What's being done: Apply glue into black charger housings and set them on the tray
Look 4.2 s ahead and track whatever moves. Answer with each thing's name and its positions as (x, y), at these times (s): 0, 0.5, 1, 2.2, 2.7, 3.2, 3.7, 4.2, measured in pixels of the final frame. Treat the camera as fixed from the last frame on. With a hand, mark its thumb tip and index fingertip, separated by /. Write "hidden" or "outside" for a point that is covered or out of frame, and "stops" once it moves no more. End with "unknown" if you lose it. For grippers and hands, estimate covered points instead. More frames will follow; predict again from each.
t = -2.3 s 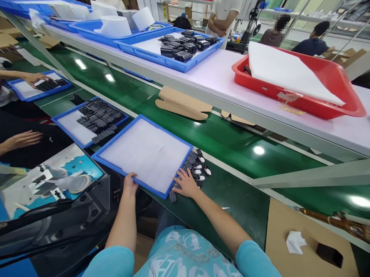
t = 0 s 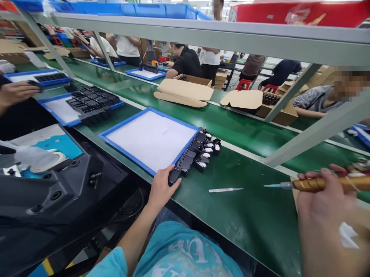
gold glue dispenser gun: (338, 185) (364, 199) outside (363, 204) (359, 198) (358, 196) (358, 195) (357, 203)
black charger housing: (174, 176) (221, 202) (228, 204) (244, 198) (253, 196) (243, 188) (225, 190) (213, 194)
left hand: (179, 179)/(175, 166) (216, 205)/(219, 189) (223, 214)/(222, 196) (237, 204)/(237, 190) (249, 204)/(249, 188) (240, 196)/(238, 182) (223, 197)/(223, 184) (210, 194)/(216, 187)
right hand: (318, 173)/(336, 169) (331, 188)/(338, 178) (338, 203)/(320, 187) (349, 203)/(319, 178) (340, 195)/(311, 183) (339, 192)/(312, 172) (345, 197)/(317, 186) (352, 205)/(320, 188)

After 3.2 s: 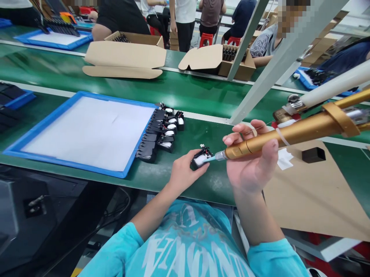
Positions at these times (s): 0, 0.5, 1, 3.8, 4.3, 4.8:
gold glue dispenser gun: (292, 134) (292, 133) (292, 140) hidden hidden (302, 129)
black charger housing: (201, 159) (187, 166) (176, 173) (79, 95) (80, 93) (77, 93)
left hand: (206, 164)/(203, 152) (191, 170)/(190, 159) (179, 172)/(184, 163) (87, 100)/(79, 90) (88, 96)/(73, 82) (178, 90)/(175, 70)
right hand: (275, 138)/(254, 124) (280, 141)/(260, 136) (287, 145)/(264, 136) unknown

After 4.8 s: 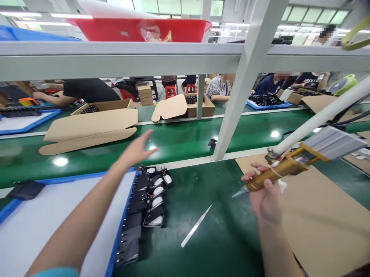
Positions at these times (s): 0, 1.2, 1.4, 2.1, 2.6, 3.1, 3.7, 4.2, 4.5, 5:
gold glue dispenser gun: (279, 169) (283, 183) (283, 186) (303, 233) (301, 229) (294, 221) (290, 224) (294, 212) (298, 209) (301, 207)
black charger housing: (212, 143) outside outside (206, 253) (208, 266) (204, 254) (214, 245) (206, 259) (208, 247) (214, 267)
left hand: (157, 150)/(150, 133) (189, 266)/(209, 257) outside/(189, 243) (210, 254)/(202, 236) (213, 266)/(205, 249) (211, 255)/(201, 237) (221, 249)/(211, 228) (211, 267)/(207, 245) (215, 251)/(214, 232) (217, 265)/(221, 247)

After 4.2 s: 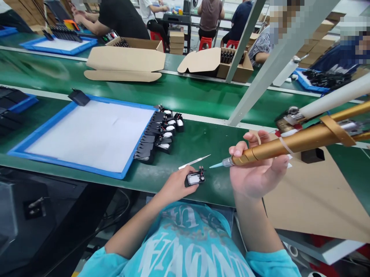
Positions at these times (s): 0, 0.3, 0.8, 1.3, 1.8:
gold glue dispenser gun: (292, 143) (297, 146) (301, 148) stops
black charger housing: (195, 178) (199, 172) (199, 181) (199, 184) (198, 180)
left hand: (196, 184)/(198, 173) (202, 177)/(207, 167) (201, 183)/(209, 175) (202, 182)/(209, 178) (202, 185)/(201, 180)
right hand: (290, 154)/(259, 134) (294, 156)/(267, 136) (303, 161)/(273, 138) (305, 160)/(275, 137) (306, 159)/(276, 137)

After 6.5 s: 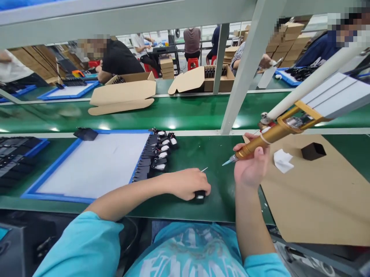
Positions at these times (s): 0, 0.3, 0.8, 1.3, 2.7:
gold glue dispenser gun: (269, 137) (269, 142) (271, 152) (273, 162) (257, 158)
black charger housing: (199, 195) (203, 202) (203, 196) (201, 192) (204, 189)
left hand: (194, 191)/(208, 201) (191, 194)/(213, 198) (197, 189)/(199, 181) (207, 197)/(204, 185) (214, 193)/(208, 178)
right hand: (258, 147)/(259, 137) (259, 151)/(258, 141) (258, 164)/(257, 145) (260, 175)/(240, 157) (240, 169)/(230, 156)

